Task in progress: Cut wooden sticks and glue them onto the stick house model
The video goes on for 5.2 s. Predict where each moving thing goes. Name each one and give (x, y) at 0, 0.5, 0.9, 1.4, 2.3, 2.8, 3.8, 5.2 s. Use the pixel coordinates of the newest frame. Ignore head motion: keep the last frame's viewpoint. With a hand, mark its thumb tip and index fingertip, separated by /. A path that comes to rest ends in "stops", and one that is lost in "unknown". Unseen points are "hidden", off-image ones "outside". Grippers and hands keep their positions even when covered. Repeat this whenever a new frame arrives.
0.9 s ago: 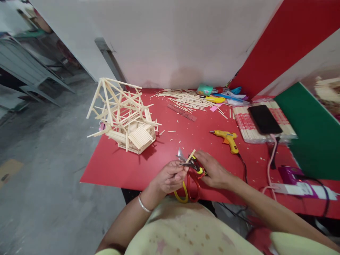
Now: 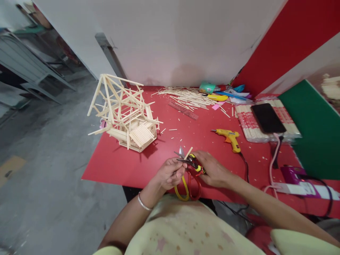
black and yellow snips: (193, 164) (191, 161) (191, 160) (195, 170) (202, 154) (207, 152) stops
red and yellow handled scissors: (185, 180) (185, 180) (185, 180) (185, 180) (185, 180) (182, 179) (180, 183) (176, 180)
short wooden stick: (186, 156) (183, 152) (179, 150) (177, 153) (170, 154) (164, 154) (165, 163) (165, 164)
left hand: (183, 164)/(186, 167) (180, 158)/(181, 168) (177, 154)/(179, 163) (176, 156)/(179, 158) (173, 153)/(175, 155) (166, 156)/(168, 155) (165, 165)/(170, 165) (167, 164)/(169, 169)
right hand: (199, 171)/(190, 158) (197, 173)/(189, 157) (197, 173)/(189, 156) (200, 184)/(192, 176) (211, 164)/(211, 156) (186, 186)/(186, 169) (184, 180)/(185, 159) (176, 181)/(176, 164)

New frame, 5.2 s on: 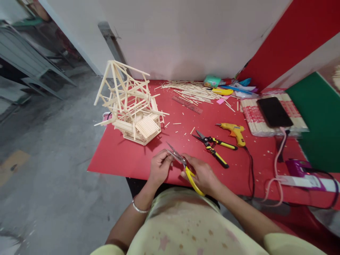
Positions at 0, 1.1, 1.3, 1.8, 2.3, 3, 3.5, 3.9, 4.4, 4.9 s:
red and yellow handled scissors: (187, 166) (190, 169) (191, 169) (195, 167) (198, 171) (194, 170) (193, 170) (192, 171) (189, 153) (191, 152)
short wooden stick: (171, 155) (169, 157) (169, 157) (173, 154) (179, 154) (171, 153) (170, 153) (168, 153) (168, 152) (167, 149)
left hand: (173, 155)/(175, 160) (171, 157)/(176, 158) (172, 157)/(177, 158) (173, 155)/(173, 155) (178, 153)/(176, 154) (173, 152)/(171, 154) (172, 153)/(170, 154) (172, 154)/(170, 155) (166, 152)/(164, 152) (161, 155)/(162, 155)
right hand: (181, 172)/(181, 156) (184, 175)/(185, 157) (187, 174)/(187, 157) (197, 170)/(192, 159) (200, 172)/(196, 166) (195, 173)/(193, 160) (195, 174)/(192, 162) (195, 174)/(191, 164) (192, 159)/(193, 150) (168, 149)/(165, 147)

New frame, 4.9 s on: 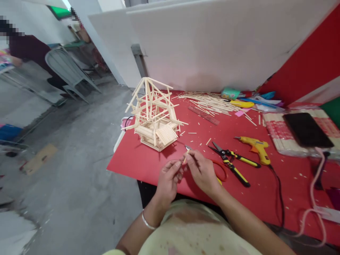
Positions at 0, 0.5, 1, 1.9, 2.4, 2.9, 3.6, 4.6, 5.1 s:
yellow utility knife: (241, 104) (241, 104) (241, 104) (241, 104) (241, 104) (241, 104) (236, 130) (215, 160) (228, 165)
short wooden stick: (185, 159) (184, 158) (191, 160) (201, 154) (214, 132) (221, 121) (202, 147) (210, 159) (210, 158)
left hand: (179, 163)/(179, 164) (187, 161)/(183, 159) (193, 162)/(189, 157) (205, 158)/(202, 155) (219, 133)/(215, 133) (226, 121)/(221, 124) (207, 149)/(204, 150) (215, 162)/(213, 163) (213, 162)/(211, 163)
right hand: (187, 158)/(183, 157) (192, 168)/(186, 163) (198, 170)/(191, 168) (220, 161)/(217, 157) (240, 135)/(234, 135) (250, 100)/(246, 100) (247, 131)/(237, 132) (223, 173)/(216, 166) (232, 176)/(228, 158)

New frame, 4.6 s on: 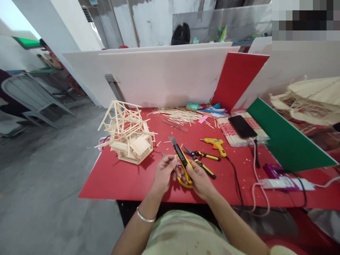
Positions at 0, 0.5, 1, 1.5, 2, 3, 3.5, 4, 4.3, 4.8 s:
yellow utility knife: (182, 159) (191, 160) (184, 163) (191, 144) (174, 163) (171, 134) (177, 135) (177, 135) (177, 135) hidden
yellow hot glue gun: (216, 145) (216, 145) (216, 145) (216, 145) (216, 145) (216, 145) (216, 145) (216, 143) (219, 140) (154, 131)
short wooden stick: (175, 157) (174, 157) (173, 159) (164, 164) (165, 163) (151, 165) (162, 159) (159, 156) (141, 160) (134, 161)
left hand: (177, 159)/(178, 161) (176, 159)/(176, 161) (175, 160)/(177, 166) (166, 166)/(166, 167) (167, 163)/(168, 166) (150, 161)/(151, 161) (165, 160)/(165, 160) (163, 159)/(163, 157) (146, 163)/(146, 163) (138, 165)/(139, 166)
right hand: (185, 167)/(182, 163) (192, 168)/(188, 155) (187, 168)/(182, 156) (190, 146)/(186, 139) (179, 165)/(172, 157) (169, 134)/(171, 131) (165, 166)/(164, 172) (216, 149)/(221, 146) (218, 147)/(223, 148) (153, 139)/(161, 133)

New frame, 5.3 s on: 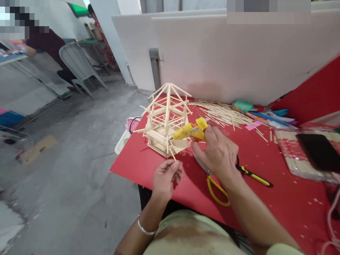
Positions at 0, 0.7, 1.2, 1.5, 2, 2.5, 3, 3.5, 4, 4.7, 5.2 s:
yellow hot glue gun: (193, 131) (191, 131) (191, 131) (191, 131) (191, 130) (193, 131) (197, 137) (201, 143) (200, 142) (194, 136) (204, 135)
right hand: (197, 140)/(203, 131) (197, 138)/(201, 129) (197, 139)/(201, 130) (196, 139)/(201, 130) (197, 138)/(201, 130) (198, 139)/(203, 131) (203, 145)/(207, 136) (207, 150)/(211, 141) (207, 150)/(211, 142) (201, 145)/(205, 137) (205, 143)/(215, 140)

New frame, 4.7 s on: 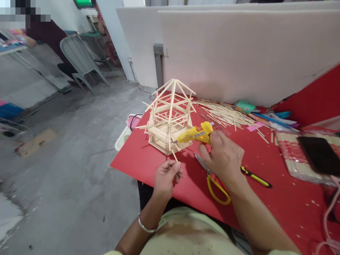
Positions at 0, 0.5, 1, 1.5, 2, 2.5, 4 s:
yellow hot glue gun: (197, 134) (207, 133) (263, 154) (268, 155) stops
short wooden stick: (175, 157) (176, 157) (179, 154) (179, 155) (179, 149) (178, 146) (179, 143)
left hand: (179, 163)/(178, 166) (180, 164)/(180, 167) (185, 162)/(182, 166) (183, 159)/(180, 167) (169, 156)/(172, 156) (167, 155)/(167, 151) (176, 154)/(176, 140)
right hand: (204, 143)/(208, 136) (208, 142)/(218, 139) (257, 155)/(265, 158) (191, 168)/(187, 165) (186, 157)/(185, 154) (183, 156)/(183, 152) (182, 154)/(183, 147)

